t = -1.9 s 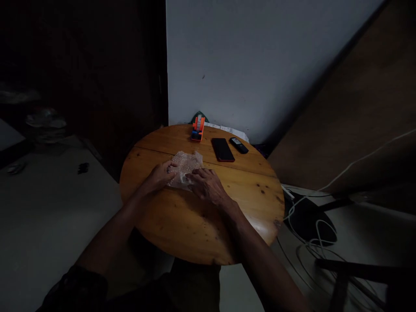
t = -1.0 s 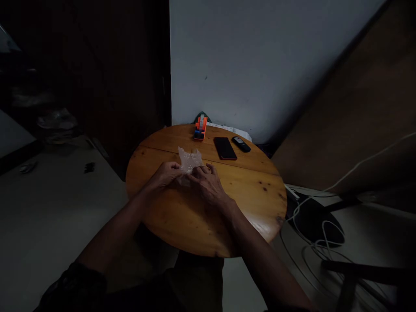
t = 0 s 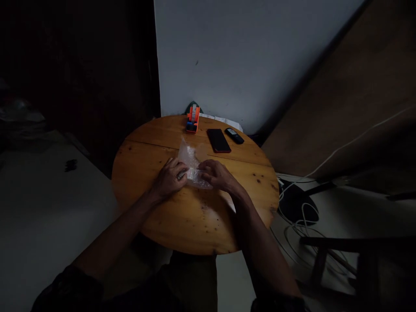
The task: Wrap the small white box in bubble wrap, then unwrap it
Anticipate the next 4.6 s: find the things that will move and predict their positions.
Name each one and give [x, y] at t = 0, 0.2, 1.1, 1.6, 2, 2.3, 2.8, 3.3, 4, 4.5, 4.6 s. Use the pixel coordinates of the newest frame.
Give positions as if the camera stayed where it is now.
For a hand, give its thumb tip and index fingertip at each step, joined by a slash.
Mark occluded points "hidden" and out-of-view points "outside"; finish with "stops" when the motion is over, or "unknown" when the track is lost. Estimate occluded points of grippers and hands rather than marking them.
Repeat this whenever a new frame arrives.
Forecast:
clear bubble wrap sheet: [193, 166] [194, 166] [188, 163] [185, 162] [184, 161] [186, 164] [187, 164] [187, 165] [187, 162] stops
left hand: [184, 173]/[189, 171] [184, 174]/[189, 171] [185, 175]/[190, 173] [185, 176]/[187, 161] [186, 172]/[185, 162] [182, 174]/[187, 158] [183, 174]/[188, 154] [182, 174]/[189, 168] stops
right hand: [201, 174]/[198, 168] [200, 174]/[203, 174] [194, 170]/[198, 157] [190, 169]/[192, 158] [186, 178]/[184, 157] [199, 159]/[201, 150] [193, 165]/[191, 153] [197, 156]/[198, 152] [186, 154]/[193, 155] [189, 150]/[196, 153] [188, 150]/[195, 153]

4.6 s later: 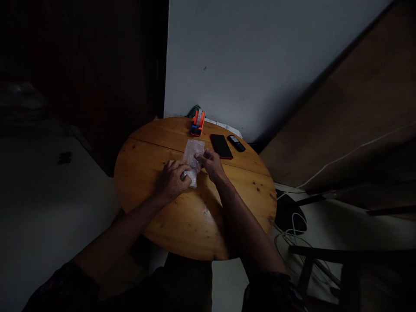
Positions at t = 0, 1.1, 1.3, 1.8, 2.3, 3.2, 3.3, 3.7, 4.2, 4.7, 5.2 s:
clear bubble wrap sheet: [192, 162] [190, 182] [190, 177] [191, 175] [192, 177] stops
small white box with red logo: [190, 176] [190, 183] [189, 180] [189, 181] [191, 185] [189, 182] stops
left hand: [185, 176]/[191, 171] [187, 179]/[188, 171] [184, 185]/[190, 169] [191, 178]/[189, 160] stops
right hand: [194, 154]/[200, 157] [195, 187]/[188, 179] [193, 182]/[192, 175] [194, 173]/[191, 171] [190, 183]/[191, 177] [190, 176]/[189, 173] [191, 176]/[190, 168] [191, 176]/[193, 163] [194, 175]/[196, 162] [196, 166]/[196, 170] [190, 163]/[193, 168]

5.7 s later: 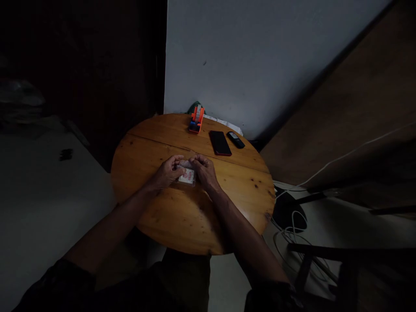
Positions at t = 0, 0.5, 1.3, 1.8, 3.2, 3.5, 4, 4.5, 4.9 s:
left hand: [186, 171]/[184, 158] [186, 168]/[184, 158] [184, 169]/[184, 165] [185, 175]/[185, 155] [180, 168]/[179, 164] [183, 171]/[184, 165] stops
right hand: [190, 160]/[192, 163] [190, 170]/[184, 171] [192, 178]/[184, 177] [195, 172]/[190, 170] [197, 165]/[197, 161] [190, 162]/[193, 154] [188, 156]/[188, 150] [188, 172]/[181, 172] [191, 184]/[184, 184]

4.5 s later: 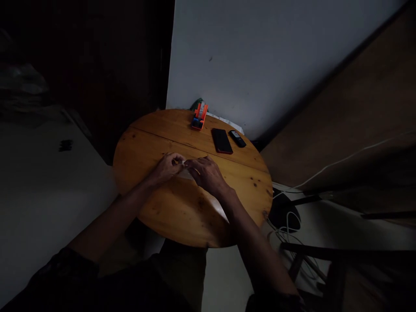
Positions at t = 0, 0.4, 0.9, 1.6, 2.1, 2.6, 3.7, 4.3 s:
left hand: [185, 165]/[184, 162] [185, 165]/[184, 162] [185, 166]/[184, 162] [185, 166]/[182, 153] [186, 166]/[186, 153] [183, 165]/[183, 151] [185, 167]/[186, 155] [185, 167]/[185, 155]
right hand: [190, 167]/[183, 167] [193, 179]/[185, 179] [194, 178]/[185, 173] [196, 173]/[198, 154] [191, 174]/[191, 160] [193, 173]/[194, 158] [190, 176]/[185, 169] [189, 177]/[184, 171]

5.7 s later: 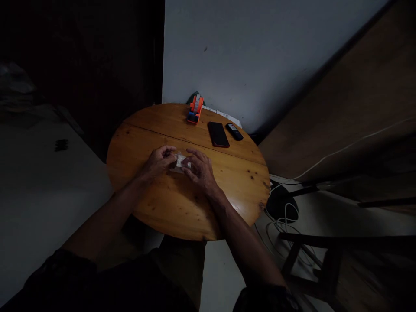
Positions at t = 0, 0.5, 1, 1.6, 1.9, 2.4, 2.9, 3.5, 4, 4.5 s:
small white box with red logo: [181, 163] [184, 168] [180, 177] [179, 176] [176, 179] [178, 179] [185, 172] stops
left hand: [178, 158]/[176, 151] [181, 160]/[179, 150] [187, 166]/[187, 162] [185, 164]/[183, 162] [183, 161]/[183, 158] [182, 165]/[183, 165] [184, 163]/[185, 157] [182, 158]/[179, 153] [172, 154]/[171, 155] [166, 151]/[162, 145]
right hand: [182, 168]/[182, 163] [195, 156]/[193, 158] [215, 148]/[211, 149] [193, 170]/[192, 154] [200, 155]/[201, 160] [210, 151]/[214, 150] [190, 163]/[194, 165] [202, 162]/[200, 158] [207, 164]/[203, 157] [208, 162]/[204, 161]

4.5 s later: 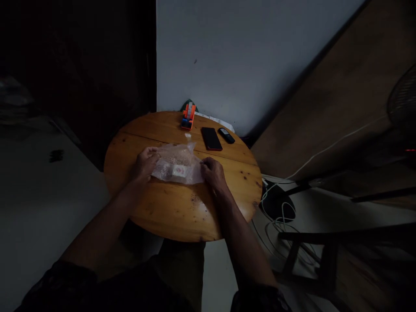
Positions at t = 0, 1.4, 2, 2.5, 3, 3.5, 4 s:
clear bubble wrap sheet: [178, 165] [179, 164] [180, 163] [178, 174] [177, 174] [175, 173] [173, 166]
small white box with red logo: [179, 172] [179, 172] [179, 173] [179, 174] [178, 173] [227, 171] [227, 171]
left hand: [161, 156]/[157, 150] [162, 155]/[161, 149] [171, 175]/[176, 169] [171, 175]/[178, 176] [179, 193]/[176, 159] [182, 198]/[182, 169] [184, 191]/[182, 172]
right hand: [203, 165]/[199, 164] [200, 162]/[199, 156] [200, 161]/[198, 154] [200, 164]/[199, 156] [181, 182]/[181, 167] [228, 175]/[234, 168] [160, 174]/[160, 171]

